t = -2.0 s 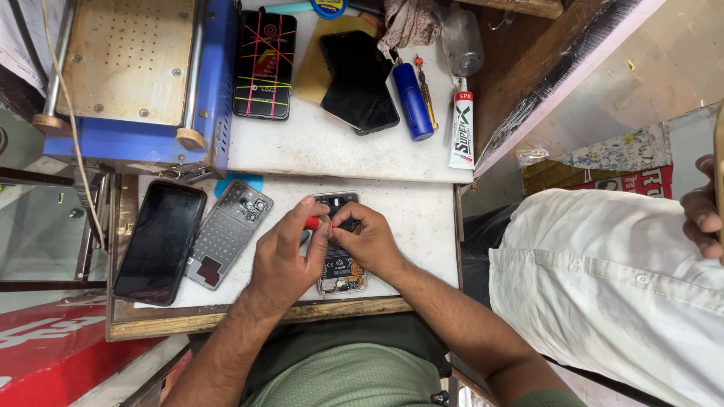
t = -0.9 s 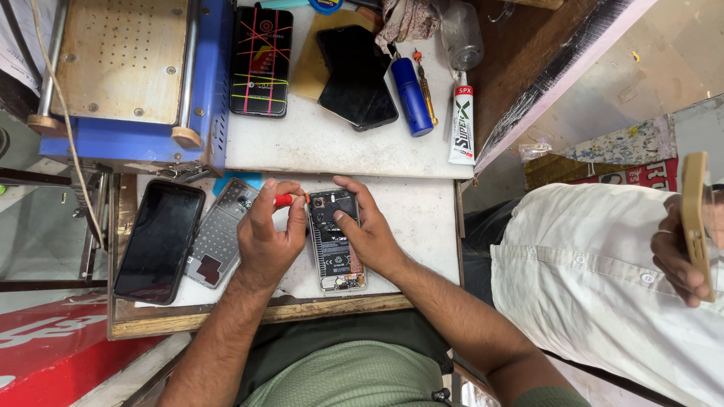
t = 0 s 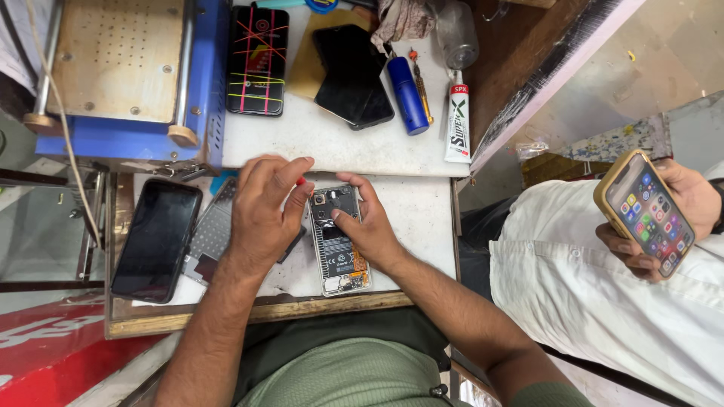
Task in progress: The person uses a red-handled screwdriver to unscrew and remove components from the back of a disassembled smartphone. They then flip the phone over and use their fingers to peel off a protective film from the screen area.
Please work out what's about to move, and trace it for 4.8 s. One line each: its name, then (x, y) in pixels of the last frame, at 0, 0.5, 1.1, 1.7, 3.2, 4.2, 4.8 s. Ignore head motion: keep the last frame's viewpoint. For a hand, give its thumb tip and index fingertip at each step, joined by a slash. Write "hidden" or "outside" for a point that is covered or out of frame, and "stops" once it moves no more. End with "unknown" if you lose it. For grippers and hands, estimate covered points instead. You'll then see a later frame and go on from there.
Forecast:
red-handled screwdriver: (301, 182) (307, 185) (318, 198) (282, 188) (291, 194) stops
left hand: (310, 185)/(308, 159) (313, 186)/(323, 156) (323, 202)/(329, 172) (294, 190)/(272, 160) (315, 190)/(266, 156) stops

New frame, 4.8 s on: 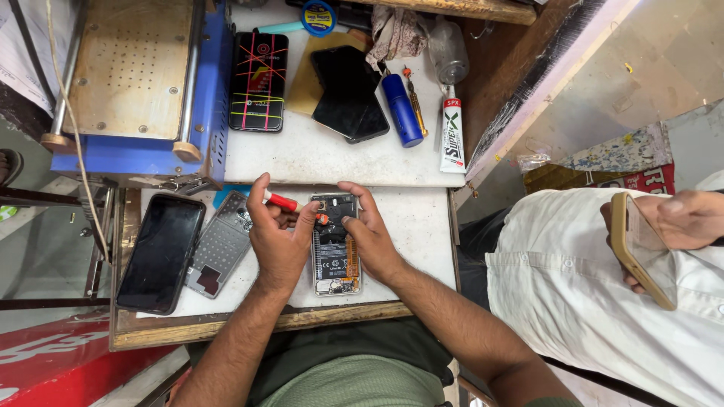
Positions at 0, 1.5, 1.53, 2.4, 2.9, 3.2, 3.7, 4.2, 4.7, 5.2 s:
red-handled screwdriver: (293, 206) (294, 207) (293, 206) (307, 218) (321, 211) hidden hidden hidden hidden (264, 220)
opened smartphone with exposed battery: (337, 244) (337, 245) (338, 245) (336, 246) (337, 245) (337, 245) (338, 245) (340, 246) (344, 247) (367, 226)
left hand: (318, 198)/(267, 168) (317, 201)/(269, 174) (317, 202)/(269, 173) (337, 216)/(300, 196) (337, 221)/(344, 205) (337, 225)/(356, 202) (335, 224)/(353, 199) (336, 225)/(357, 203) (342, 227)/(356, 204) (278, 222)/(245, 187)
right hand: (345, 221)/(340, 184) (346, 222)/(341, 186) (346, 222)/(341, 186) (346, 221)/(341, 186) (344, 217)/(339, 184) (343, 215)/(339, 183) (344, 217)/(338, 181) (345, 213)/(339, 183) (349, 206)/(342, 184) (384, 198)/(376, 164)

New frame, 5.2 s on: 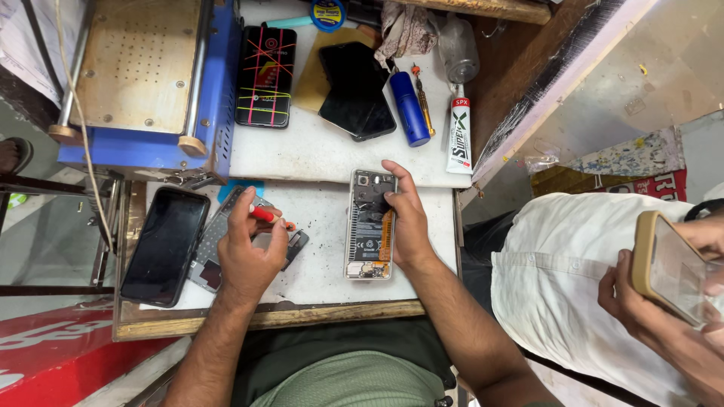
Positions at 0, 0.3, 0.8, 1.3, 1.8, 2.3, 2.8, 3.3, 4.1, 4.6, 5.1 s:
red-handled screwdriver: (268, 216) (276, 215) (305, 197) (313, 197) (311, 199) (316, 203) (334, 212) (350, 221) hidden hidden hidden
opened smartphone with exposed battery: (371, 225) (355, 232) (340, 235) (339, 236) (339, 237) (339, 237) (342, 237) (346, 244) (349, 247) (351, 257) (351, 266)
left hand: (281, 218)/(249, 182) (289, 219)/(262, 182) (322, 201)/(278, 164) (330, 199)/(288, 163) (327, 203)/(284, 167) (332, 206)/(292, 171) (349, 213)/(326, 192) (347, 229)/(368, 221) (352, 226)/(381, 206) (360, 230)/(381, 213) (366, 231)/(384, 217)
right hand: (389, 197)/(382, 163) (371, 208)/(364, 175) (368, 205)/(349, 176) (365, 208)/(344, 177) (366, 208)/(345, 176) (366, 206)/(345, 177) (367, 205)/(348, 174) (364, 203)/(342, 171) (367, 196)/(343, 177) (365, 195)/(345, 177) (364, 202)/(346, 180)

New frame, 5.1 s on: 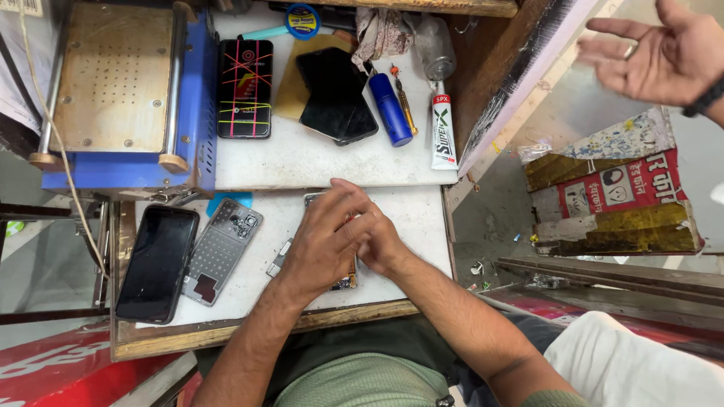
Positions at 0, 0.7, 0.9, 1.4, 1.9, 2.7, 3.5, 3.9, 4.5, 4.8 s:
red-handled screwdriver: hidden (240, 230) (247, 235) (245, 243) (280, 220) (285, 219) (296, 224) (295, 220) (315, 215) (320, 218)
opened smartphone with exposed battery: (346, 269) (342, 239) (346, 237) (343, 239) stops
left hand: (357, 234)/(372, 219) (254, 226)/(211, 203) (260, 231)/(223, 208) (256, 236)/(225, 214) (295, 215)/(251, 191) (301, 211)/(263, 191) (321, 226)/(292, 213) (317, 222)/(289, 204) (315, 232)/(321, 208) (316, 228)/(326, 201)
right hand: (354, 205)/(335, 184) (354, 206)/(340, 184) (362, 203)/(345, 182) (357, 206)/(342, 185) (341, 222)/(340, 182) stops

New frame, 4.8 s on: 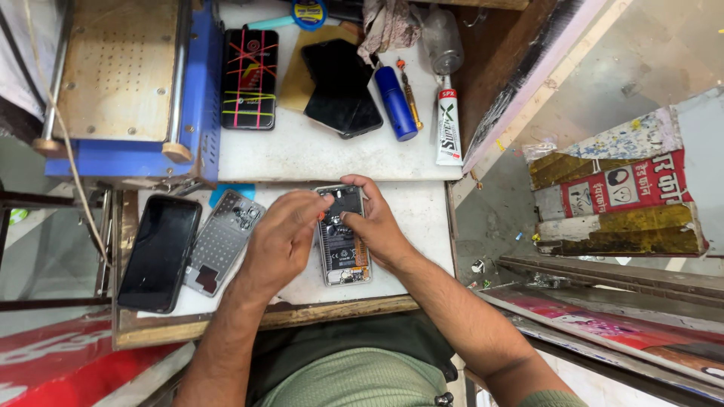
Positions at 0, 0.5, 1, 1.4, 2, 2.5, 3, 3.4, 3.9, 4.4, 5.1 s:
red-handled screwdriver: (322, 211) hidden hidden hidden (276, 217) (273, 199) (289, 191) (290, 191) (289, 193) (301, 180) (308, 175)
left hand: (319, 222)/(330, 194) (324, 231)/(339, 206) (319, 227)/(332, 203) (323, 226)/(334, 200) (288, 217)/(260, 182) (287, 198)/(236, 167) (306, 187)/(254, 155) (308, 186)/(258, 155) (305, 187)/(255, 156) (318, 176)/(269, 143) (327, 172)/(282, 138)

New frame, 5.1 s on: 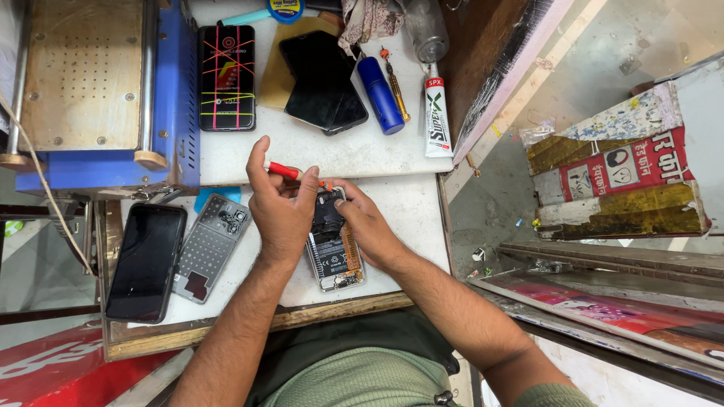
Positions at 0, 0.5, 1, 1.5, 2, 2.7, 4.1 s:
red-handled screwdriver: (295, 174) (309, 181) (325, 188) (316, 184) hidden hidden (267, 214)
left hand: (315, 170)/(265, 138) (341, 194)/(346, 184) (343, 190)/(322, 170) (341, 184)/(313, 161) (339, 201)/(350, 180) (341, 195)/(349, 171) (280, 211)/(260, 179)
right hand: (337, 204)/(319, 185) (344, 187)/(323, 188) (342, 194)/(317, 191) (340, 197)/(317, 192) (341, 197)/(319, 186) (338, 193)/(319, 186) (353, 195)/(331, 183)

